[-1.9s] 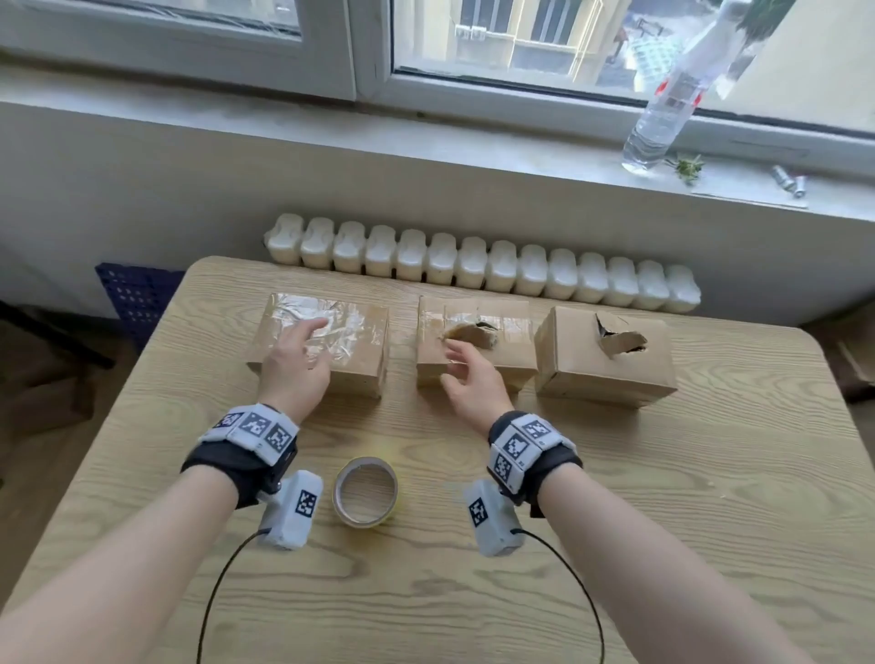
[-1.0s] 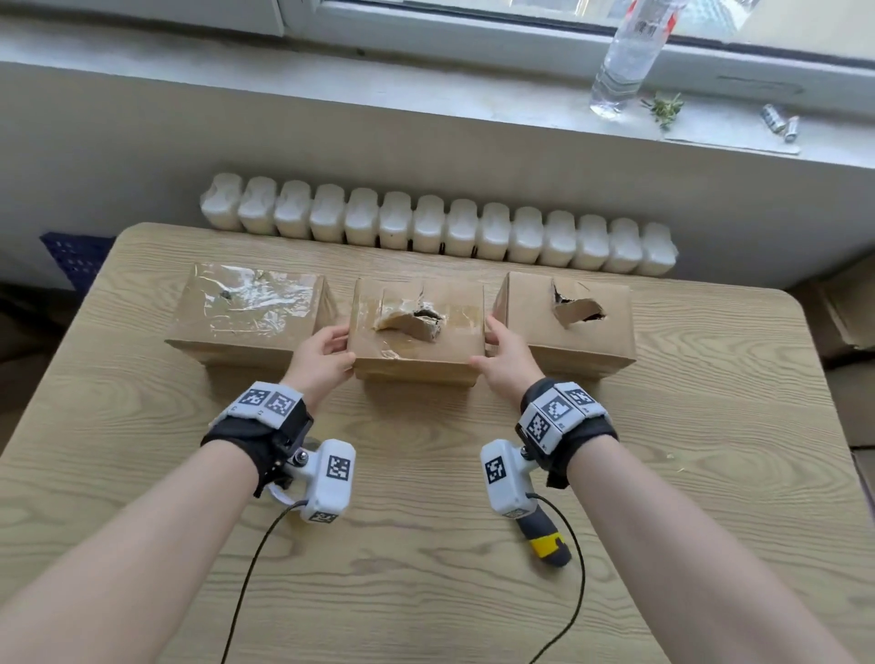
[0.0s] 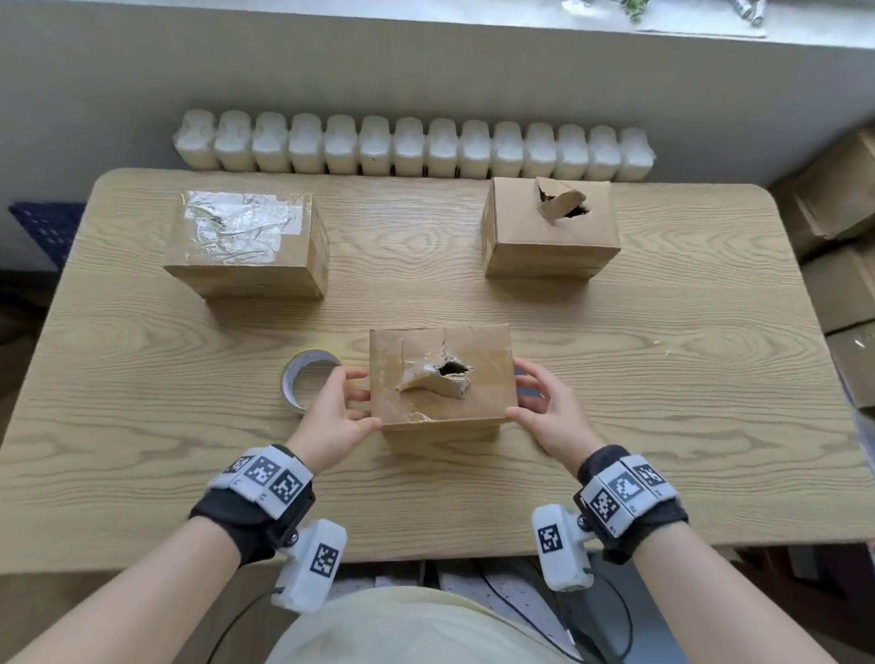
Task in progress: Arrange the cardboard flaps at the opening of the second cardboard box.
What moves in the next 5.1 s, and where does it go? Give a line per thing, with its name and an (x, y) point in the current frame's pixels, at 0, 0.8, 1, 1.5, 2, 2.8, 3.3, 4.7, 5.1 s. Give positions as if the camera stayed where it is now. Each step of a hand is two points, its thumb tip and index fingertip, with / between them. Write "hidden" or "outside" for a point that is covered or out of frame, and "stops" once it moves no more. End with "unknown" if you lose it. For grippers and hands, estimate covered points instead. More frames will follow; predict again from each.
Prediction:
cardboard box with torn hole: (442, 378) (430, 374) (426, 376) (416, 377) stops
left hand: (385, 416)/(372, 372) (400, 423)/(405, 389) (397, 426)/(401, 395) (390, 423)/(382, 371) (391, 420)/(394, 374) (383, 425)/(377, 375) (385, 435)/(384, 372) (384, 428)/(382, 362) (381, 426)/(383, 365)
right hand: (507, 414)/(508, 359) (461, 414)/(445, 392) (443, 420)/(436, 398) (430, 383)/(437, 383) (425, 378)/(434, 376) (399, 385)/(415, 384) (399, 370)/(405, 369) (395, 397)/(401, 401) (392, 399)/(394, 389)

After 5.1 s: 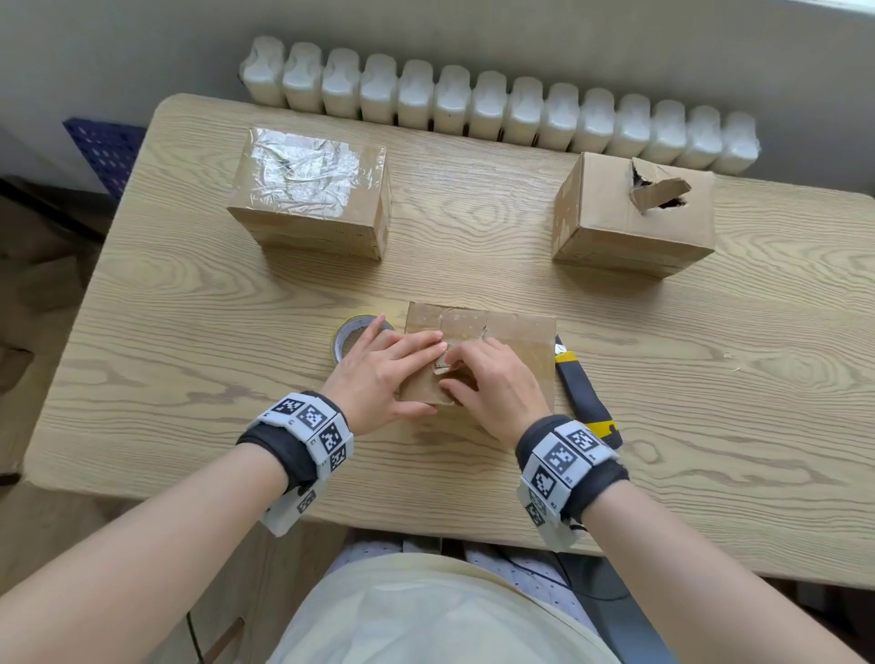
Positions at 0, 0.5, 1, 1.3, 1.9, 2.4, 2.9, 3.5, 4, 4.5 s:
left hand: (436, 406)/(442, 342) (435, 405)/(442, 341) (433, 408)/(447, 355) (452, 416)/(455, 355) (462, 412)/(475, 353) (467, 403)/(470, 358) (468, 403)/(471, 355) (471, 405)/(476, 355) (473, 405)/(471, 361) (471, 405)/(479, 359)
right hand: (449, 379)/(453, 370) (448, 358)/(452, 362) (453, 348)/(478, 331) (463, 346)/(485, 336) (521, 352)/(512, 346) (496, 357)/(506, 334) (495, 348)/(507, 344) (524, 363)/(493, 356) (491, 361)/(492, 368) (494, 350)/(498, 357)

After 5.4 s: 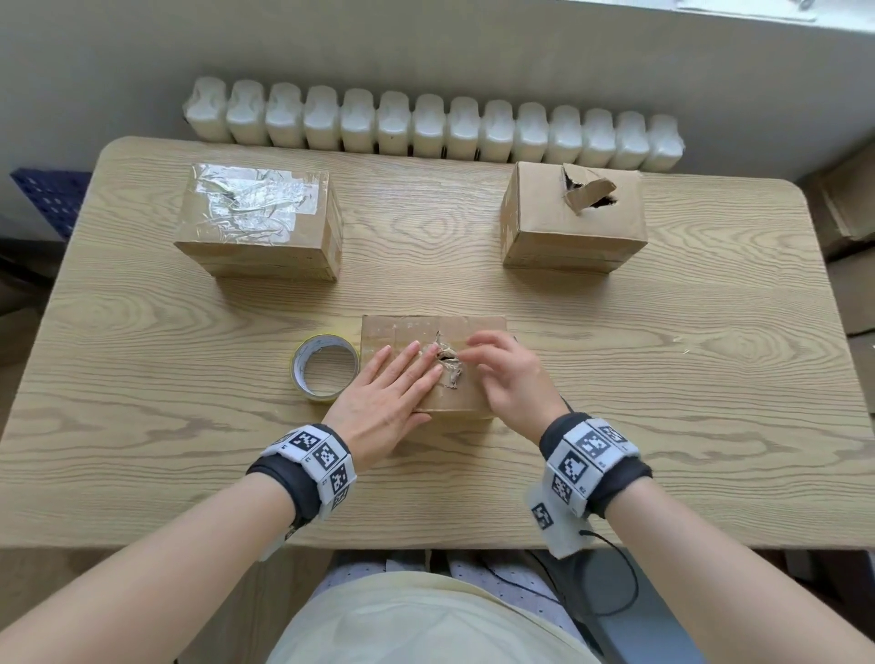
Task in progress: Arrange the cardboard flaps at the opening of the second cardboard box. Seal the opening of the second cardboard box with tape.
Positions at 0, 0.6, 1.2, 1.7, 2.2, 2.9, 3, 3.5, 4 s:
yellow tape roll: (327, 367) (327, 367) (322, 344) (384, 332) (399, 339) (400, 386) (384, 388) (376, 392) (327, 358)
left hand: (426, 413)/(431, 367) (322, 418)/(317, 399) (285, 365)/(294, 355) (352, 348)/(361, 342) (369, 353)/(376, 348) (400, 372)/(381, 399) (390, 356)/(375, 388) (382, 387)/(388, 374) (380, 341)/(323, 354)
right hand: (485, 370)/(458, 358) (460, 401)/(453, 363) (436, 365)/(431, 354) (410, 326)/(407, 311) (433, 338)/(433, 330) (450, 340)/(452, 346) (466, 340)/(463, 346) (474, 334)/(478, 340) (486, 346)/(490, 355)

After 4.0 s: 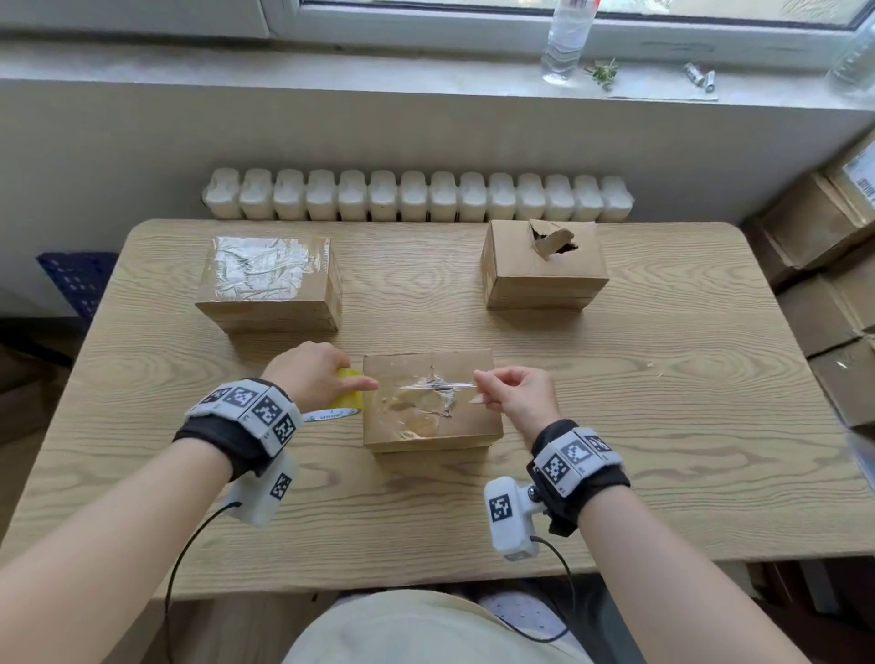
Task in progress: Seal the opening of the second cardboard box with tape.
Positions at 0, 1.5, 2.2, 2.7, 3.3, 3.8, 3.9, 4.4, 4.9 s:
yellow tape roll: (332, 394) (342, 401) (339, 398) (338, 403) (340, 404) (349, 385) (348, 385) (349, 383) (336, 395)
black and yellow utility knife: (522, 409) (522, 409) (526, 407) (537, 378) (438, 411) (414, 405) (410, 406) (417, 437) (548, 390)
left hand: (380, 375)/(329, 390) (384, 373)/(369, 359) (383, 378)/(374, 376) (371, 377)/(371, 380) (373, 370)/(372, 374) (380, 353)/(378, 357) (378, 352)/(378, 359) (373, 349)/(374, 355) (351, 365)/(362, 368)
right hand: (474, 374)/(478, 382) (411, 423)/(416, 368) (514, 417)/(536, 396) (524, 375)/(542, 372) (429, 391)/(424, 398) (398, 384)/(401, 400) (395, 385)/(397, 402) (398, 414)/(404, 433) (533, 377)/(548, 372)

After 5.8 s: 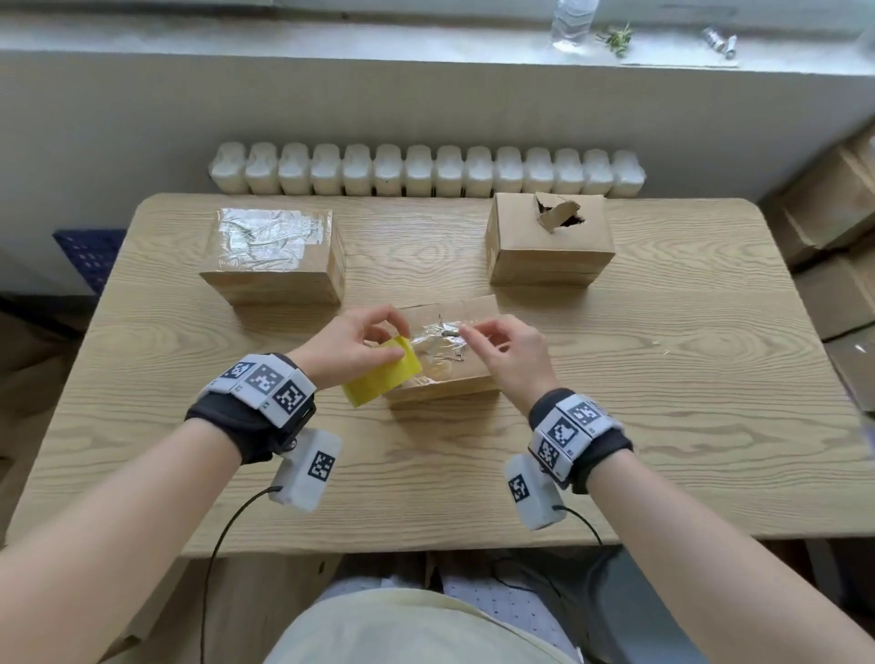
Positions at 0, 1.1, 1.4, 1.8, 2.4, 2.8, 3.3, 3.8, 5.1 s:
yellow tape roll: (381, 371) (349, 377) (340, 379) (339, 380) (338, 378) (335, 377) (334, 380) (338, 379) (340, 391)
black and yellow utility knife: hidden (539, 397) (539, 397) (539, 397) (539, 397) (539, 397) (527, 383) (533, 392) (410, 434)
left hand: (408, 350)/(413, 340) (394, 358)/(363, 357) (387, 360)/(370, 359) (387, 364)/(369, 360) (385, 366)/(367, 363) (384, 361)/(368, 358) (384, 365)/(368, 361) (383, 367)/(376, 362) (378, 354)/(370, 361)
right hand: (461, 332)/(466, 335) (495, 327)/(496, 331) (474, 342)/(480, 348) (474, 346)/(476, 353) (436, 356)/(451, 306) (425, 400)/(416, 338) (516, 379)/(528, 360) (525, 396)/(544, 380) (396, 398)/(396, 412)

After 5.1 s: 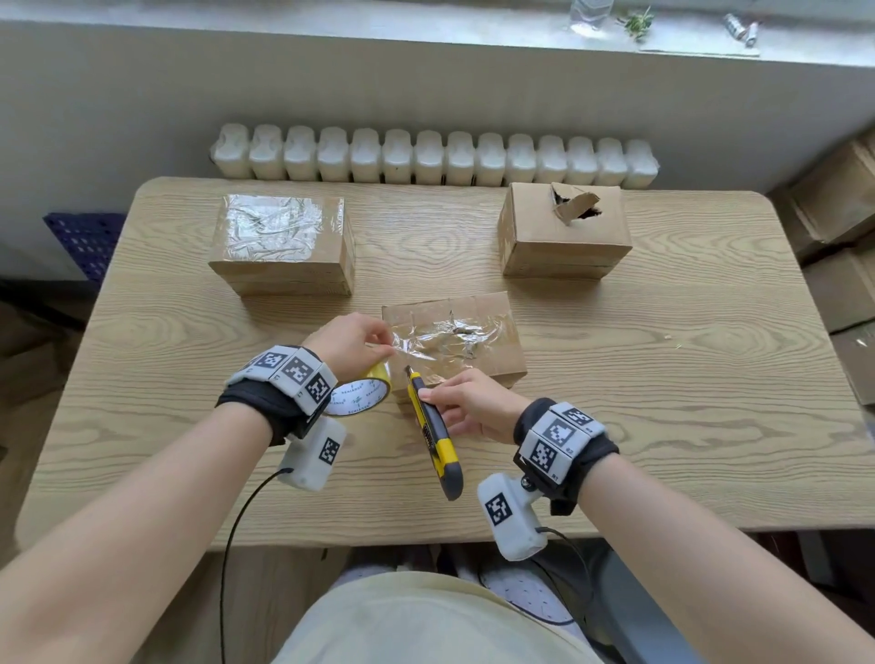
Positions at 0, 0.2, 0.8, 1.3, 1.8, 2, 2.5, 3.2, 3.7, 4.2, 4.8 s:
yellow tape roll: (357, 386) (356, 387) (351, 392) (371, 384) (389, 378) (388, 376) (375, 376) (357, 364) (408, 345) (381, 342) (366, 345)
black and yellow utility knife: (435, 433) (452, 451) (442, 428) (578, 387) (569, 384) (582, 388) (582, 388) (582, 388) hidden hidden hidden
left hand: (395, 349)/(388, 357) (395, 349)/(389, 357) (389, 353)/(383, 360) (409, 346)/(401, 356) (427, 341)/(419, 348) (427, 339)/(420, 348) (419, 346)/(411, 349) (396, 329)/(397, 335) (428, 325)/(434, 293) (405, 320)/(371, 334) (403, 330)/(364, 342)
right hand: (415, 394)/(415, 408) (428, 414)/(424, 423) (426, 397)/(423, 402) (560, 377)/(573, 367) (556, 391)/(570, 376) (574, 334)/(589, 330) (468, 380)/(438, 339) (423, 350)/(429, 339) (451, 310)/(450, 320) (493, 307)/(493, 316) (484, 312)/(485, 322)

